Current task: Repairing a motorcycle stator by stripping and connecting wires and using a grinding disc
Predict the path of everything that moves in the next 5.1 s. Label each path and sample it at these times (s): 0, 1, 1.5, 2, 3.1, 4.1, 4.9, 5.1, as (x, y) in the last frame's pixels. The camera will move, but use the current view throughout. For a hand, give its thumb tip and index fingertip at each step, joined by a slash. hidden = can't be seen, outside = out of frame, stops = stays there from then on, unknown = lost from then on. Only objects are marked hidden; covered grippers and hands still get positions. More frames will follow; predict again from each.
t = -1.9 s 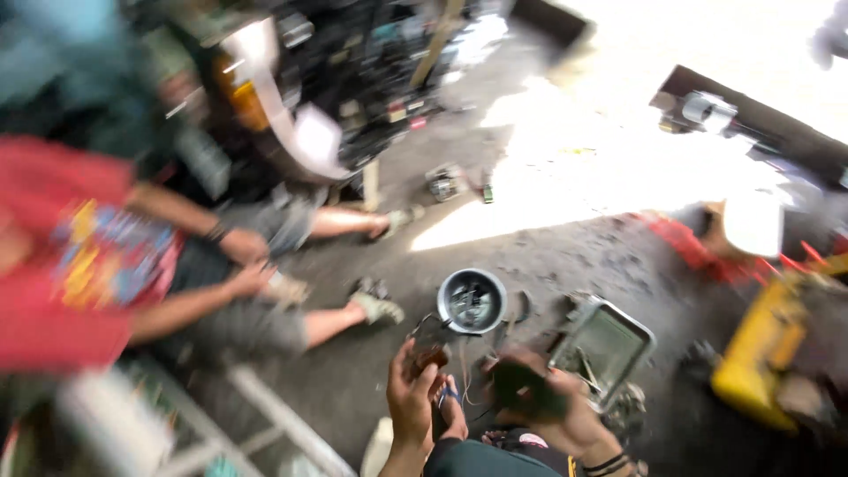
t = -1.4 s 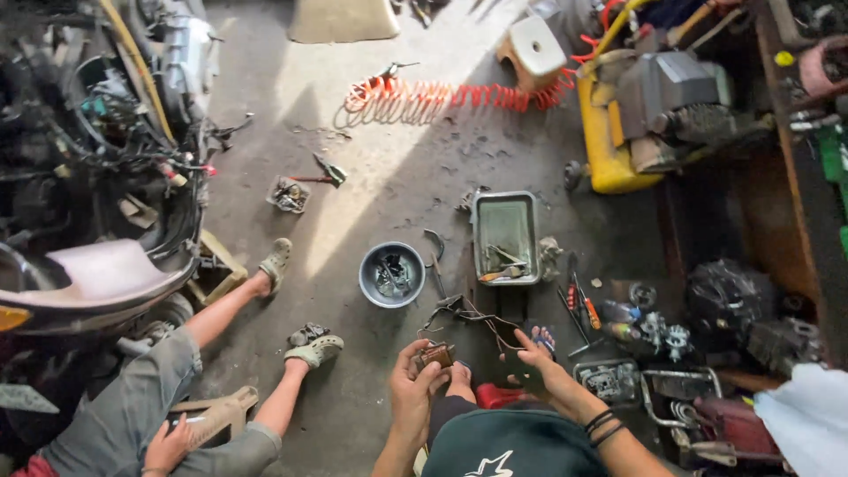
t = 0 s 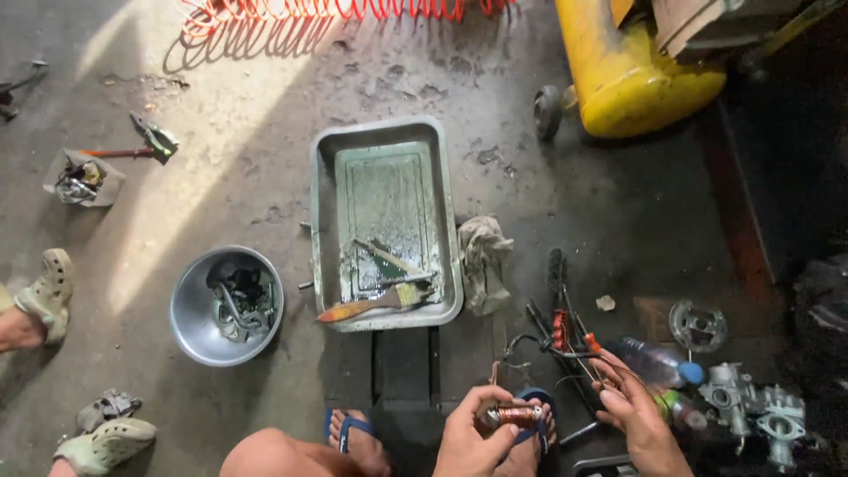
copper stator coil with wires: (513, 415) (493, 385) (487, 382) (488, 379) (483, 382) (492, 392) stops
green grinding disc: (603, 384) (538, 402) (529, 409) (532, 401) (521, 414) (531, 410) (533, 414) (524, 418)
left hand: (511, 422)/(511, 402) (498, 400)/(494, 372) (483, 387)/(483, 365) (482, 396)/(484, 373) (482, 393)/(483, 372) (501, 409)/(496, 381) stops
right hand: (607, 381)/(599, 351) (543, 412)/(535, 367) (513, 414)/(527, 376) (559, 401)/(537, 366) (519, 434)/(542, 381) (514, 437)/(522, 403) (526, 426)/(531, 396) (507, 444)/(515, 410)

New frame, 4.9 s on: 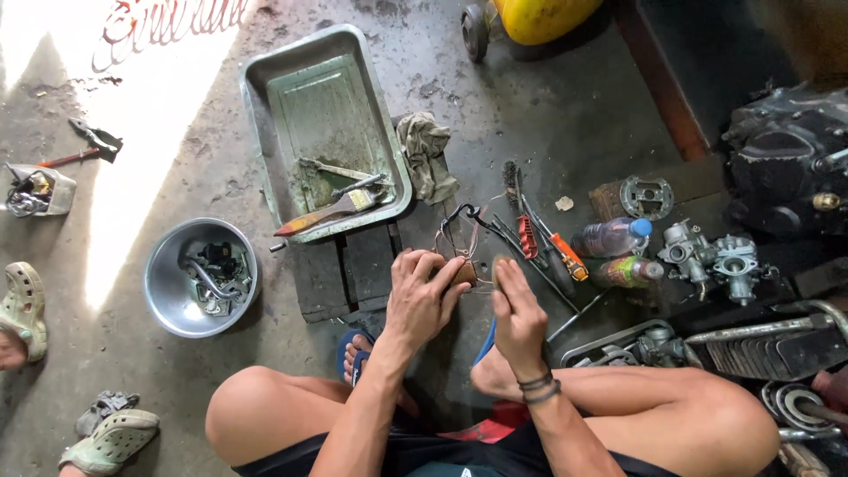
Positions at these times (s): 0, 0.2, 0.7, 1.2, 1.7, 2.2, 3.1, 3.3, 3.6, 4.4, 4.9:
green grinding disc: (500, 281) (491, 283) (484, 274) (491, 289) (485, 275) (488, 272) (486, 268) (488, 284) (516, 292) (493, 279) (491, 275)
right hand: (495, 292)/(495, 268) (479, 309)/(482, 280) (474, 295)/(476, 267) (478, 312)/(480, 283) (471, 296)/(473, 270) (472, 292)/(475, 264) (468, 288)/(471, 260) (470, 302)/(473, 275) (522, 293)/(511, 263) (480, 308)/(483, 275) (490, 287)/(488, 260)

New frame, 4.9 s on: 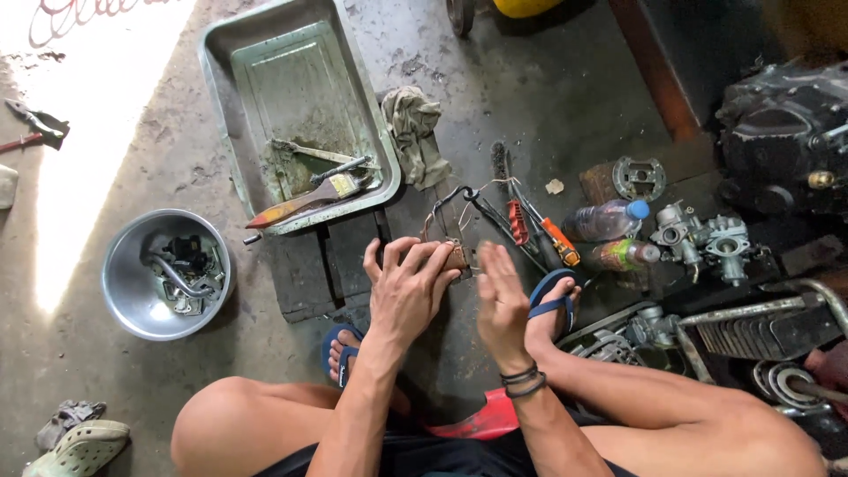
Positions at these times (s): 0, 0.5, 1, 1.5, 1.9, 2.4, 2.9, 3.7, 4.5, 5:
green grinding disc: (486, 265) (484, 262) (478, 266) (482, 269) (479, 253) (478, 259) (482, 264) (486, 261) (487, 259) (483, 245)
right hand: (485, 278)/(483, 249) (487, 278)/(481, 245) (475, 290)/(473, 258) (470, 294)/(472, 262) (465, 275)/(466, 245) (462, 282)/(464, 251) (462, 287)/(466, 257) (467, 288)/(467, 258) (474, 287)/(471, 258) (467, 271)/(467, 243)

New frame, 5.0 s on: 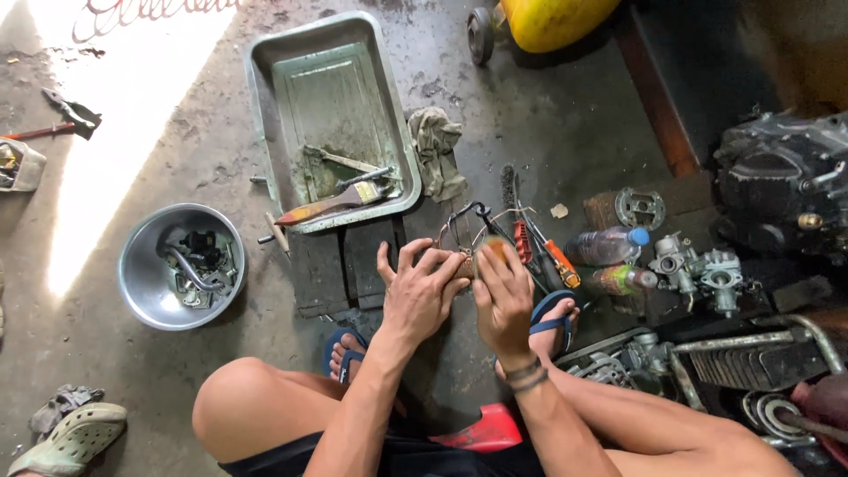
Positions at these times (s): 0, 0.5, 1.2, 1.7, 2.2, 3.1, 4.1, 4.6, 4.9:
green grinding disc: (493, 258) (491, 250) (493, 259) (489, 252) (497, 269) (489, 276) (511, 283) (490, 285) (488, 282)
right hand: (477, 281)/(478, 255) (479, 273)/(476, 246) (479, 286)/(477, 259) (477, 278)/(474, 251) (498, 288)/(492, 258) (495, 283)/(488, 256) (566, 282)/(526, 272) (493, 290)/(486, 267) (474, 291)/(486, 262)

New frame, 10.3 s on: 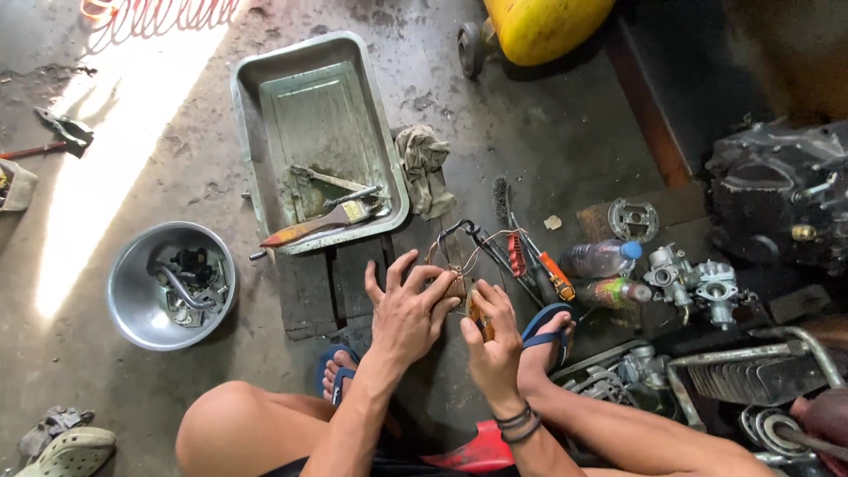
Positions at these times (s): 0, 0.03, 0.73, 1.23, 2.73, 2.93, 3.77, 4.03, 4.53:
green grinding disc: (478, 313) (477, 304) (471, 285) (477, 306) (472, 301) (475, 311) (475, 303) (474, 291) (473, 288)
right hand: (464, 312)/(472, 287) (464, 312)/(472, 287) (464, 293)/(467, 268) (469, 312)/(472, 285) (466, 307)/(473, 281) (468, 318)/(474, 293) (475, 308)/(477, 282) (473, 299)/(475, 272) (470, 297)/(474, 269)

